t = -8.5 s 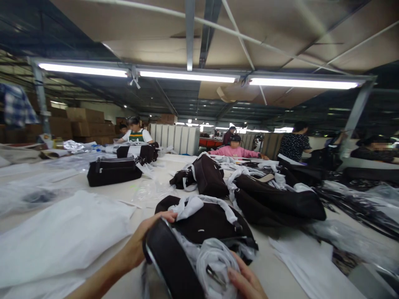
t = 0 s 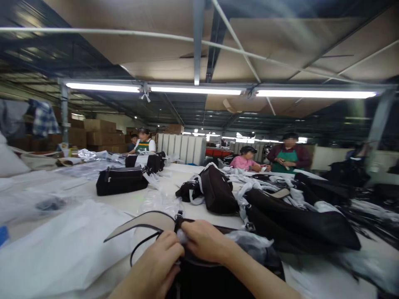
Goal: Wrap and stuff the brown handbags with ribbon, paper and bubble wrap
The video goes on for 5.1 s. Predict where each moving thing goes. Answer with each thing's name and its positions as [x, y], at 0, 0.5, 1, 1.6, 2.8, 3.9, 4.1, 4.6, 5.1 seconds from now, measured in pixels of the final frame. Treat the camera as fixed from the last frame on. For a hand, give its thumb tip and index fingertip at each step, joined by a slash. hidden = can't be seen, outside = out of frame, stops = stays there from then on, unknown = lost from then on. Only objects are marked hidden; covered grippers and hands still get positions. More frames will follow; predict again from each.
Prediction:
dark brown handbag with white-wrapped handles: [218, 267] [213, 265] [214, 269] [211, 270] [213, 257] [190, 269] [194, 266] [219, 270] [235, 268]
clear plastic bubble wrap stuffing: [248, 244] [206, 242] [216, 249] [213, 248] hidden hidden hidden hidden hidden
left hand: [169, 268]/[182, 268] [172, 262]/[183, 251] [182, 236]/[189, 242] [195, 238]/[201, 244] [196, 246]/[215, 237] [156, 210]/[167, 199] [160, 222]/[166, 214] [167, 220]/[172, 231] [189, 248]/[201, 246]
right hand: [186, 242]/[184, 238] [231, 251]/[220, 230] [253, 252]/[244, 256] [226, 245]/[225, 242] [226, 297]/[217, 260] [163, 237]/[159, 199] [167, 213]/[165, 198] [180, 212]/[180, 208] [210, 202]/[207, 196]

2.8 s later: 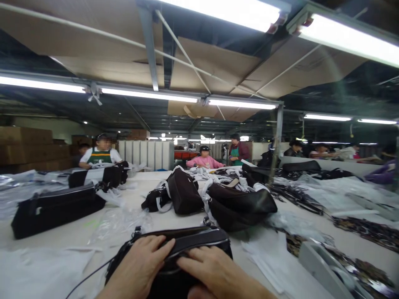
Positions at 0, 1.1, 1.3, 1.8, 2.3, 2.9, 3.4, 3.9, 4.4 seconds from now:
dark brown handbag with white-wrapped handles: [175, 264] [140, 289] [149, 284] [176, 276] [186, 267] [182, 272] [185, 274] [185, 273] [162, 264]
left hand: [156, 260]/[176, 243] [100, 237]/[116, 220] [111, 249]/[121, 236] [122, 243]/[129, 254] [146, 266]/[159, 259] [141, 276]/[139, 274] [151, 276]/[144, 286] [147, 258]/[135, 285] [98, 257]/[94, 267]
right hand: outside/[178, 266] [105, 266]/[106, 222] [110, 237]/[114, 219] [131, 230]/[133, 225] [161, 211]/[161, 205] [153, 216]/[155, 213] [142, 224]/[147, 219] [143, 223]/[147, 219] [225, 209]/[227, 206]

